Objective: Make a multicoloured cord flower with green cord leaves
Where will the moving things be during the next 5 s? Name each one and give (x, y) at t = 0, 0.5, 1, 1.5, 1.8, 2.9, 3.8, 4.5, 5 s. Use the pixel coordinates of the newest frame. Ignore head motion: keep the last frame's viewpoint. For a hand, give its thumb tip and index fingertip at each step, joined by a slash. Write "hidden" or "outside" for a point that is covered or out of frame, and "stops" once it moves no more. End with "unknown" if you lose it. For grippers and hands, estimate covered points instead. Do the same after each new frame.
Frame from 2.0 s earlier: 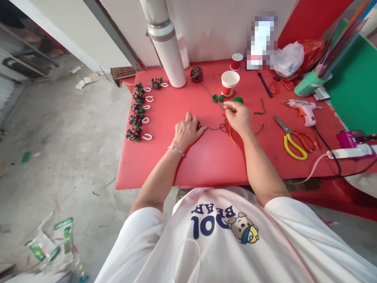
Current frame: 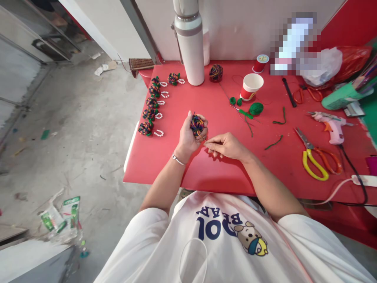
multicoloured cord flower: (197, 125) (199, 126) (197, 126) (197, 127) (197, 127) (199, 127) (201, 128) (215, 138) (216, 140)
metal sewing needle: (203, 141) (204, 139) (203, 138) (203, 140) (202, 139) (202, 136) (205, 136) (221, 123) (223, 127)
left hand: (190, 106)/(202, 120) (192, 108)/(204, 121) (188, 107)/(202, 120) (189, 108)/(202, 121) (187, 108)/(201, 121) (190, 109)/(202, 122) (193, 112)/(204, 123) (216, 121)/(218, 135) (216, 121)/(222, 135)
right hand: (202, 146)/(204, 149) (203, 144)/(203, 146) (202, 145)/(205, 150) (203, 145)/(206, 151) (201, 143)/(202, 146) (201, 138)/(204, 141) (202, 138)/(206, 136) (219, 123)/(220, 129) (225, 121)/(228, 121)

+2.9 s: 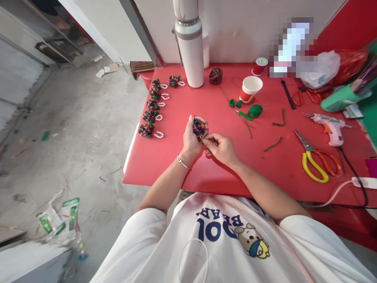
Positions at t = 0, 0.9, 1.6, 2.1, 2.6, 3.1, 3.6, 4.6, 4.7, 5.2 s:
multicoloured cord flower: (199, 128) (201, 130) (214, 140) (215, 141) (215, 144) (216, 145) (213, 144) (208, 138) (207, 137) (203, 134)
metal sewing needle: (202, 138) (205, 137) (221, 125) (222, 129) (223, 125) (244, 108) (326, 77) (281, 101) (264, 111) (274, 102)
left hand: (190, 111)/(202, 124) (193, 113)/(204, 125) (216, 123)/(218, 136) (215, 122)/(222, 137) (219, 126)/(220, 140) (223, 131)/(222, 143) (221, 130)/(218, 144) (213, 122)/(215, 136) (210, 121)/(213, 133) (206, 120)/(208, 130)
right hand: (200, 140)/(204, 142) (202, 140)/(205, 138) (219, 125)/(220, 131) (225, 122)/(228, 123) (224, 120)/(226, 124) (240, 107)/(238, 115) (316, 77)/(311, 76) (291, 101)/(281, 99) (270, 116)/(264, 111) (278, 114)/(272, 108)

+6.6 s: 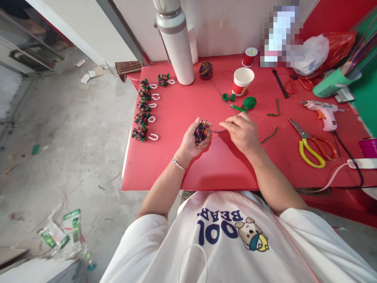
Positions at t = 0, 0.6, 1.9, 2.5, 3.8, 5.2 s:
multicoloured cord flower: (201, 132) (203, 134) (204, 134) (205, 135) (208, 134) (202, 130)
metal sewing needle: (217, 124) (216, 126) (213, 129) (211, 129) (212, 130) (195, 145)
left hand: (199, 117)/(210, 126) (202, 121)/(213, 128) (203, 120)/(215, 125) (204, 119)/(215, 126) (207, 116)/(216, 128) (197, 111)/(206, 125)
right hand: (226, 123)/(217, 125) (224, 125)/(216, 127) (217, 131)/(212, 131) (218, 133)/(208, 131) (213, 130)/(213, 133) (195, 145)/(195, 146)

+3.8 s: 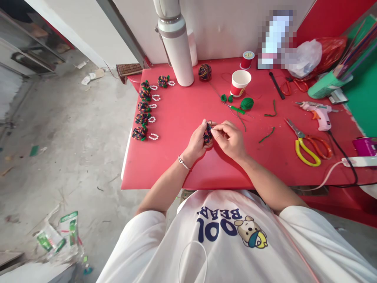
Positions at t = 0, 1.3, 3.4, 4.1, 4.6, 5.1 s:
multicoloured cord flower: (207, 134) (201, 130) (193, 127) (187, 124) stops
metal sewing needle: (211, 129) (194, 143) (185, 142) hidden hidden (187, 136)
left hand: (206, 116)/(214, 128) (196, 111)/(205, 125) (183, 107)/(195, 119) (177, 106)/(188, 117) stops
right hand: (212, 129)/(212, 133) (194, 143)/(194, 144) (175, 154)/(175, 160) (149, 218)/(163, 224) (159, 201)/(168, 211) (181, 143)/(184, 147)

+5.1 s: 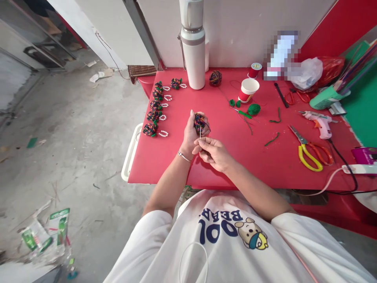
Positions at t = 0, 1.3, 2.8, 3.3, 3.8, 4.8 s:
multicoloured cord flower: (200, 123) (200, 125) (203, 125) (208, 128) (207, 130) (208, 133)
metal sewing needle: (200, 134) (199, 135) (203, 134) (207, 127) (211, 121) (217, 114)
left hand: (191, 106)/(202, 116) (193, 109)/(203, 117) (200, 116)/(204, 115) (206, 119)/(208, 118) (206, 121)/(209, 117) (209, 126)/(211, 119)
right hand: (194, 139)/(196, 144) (194, 138)/(194, 142) (201, 134)/(204, 139) (207, 132)/(213, 130) (213, 121)/(214, 125) (209, 116)/(213, 122)

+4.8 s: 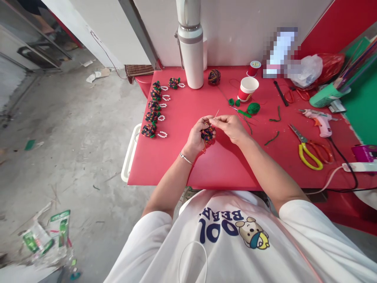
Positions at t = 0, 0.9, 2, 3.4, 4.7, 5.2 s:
multicoloured cord flower: (207, 133) (206, 134) (208, 129) (216, 128) (212, 127) (211, 126)
metal sewing needle: (216, 114) (279, 68) hidden (278, 96) (241, 105) (224, 134)
left hand: (209, 126)/(211, 118) (208, 129)/(213, 120) (205, 118)/(211, 119) (216, 130)/(221, 120) (202, 112)/(216, 118) (202, 113)/(213, 116)
right hand: (208, 116)/(212, 122) (275, 67)/(268, 81) (206, 136)/(212, 133) (270, 102)/(260, 104) (244, 116)/(236, 114) (228, 135)/(226, 137)

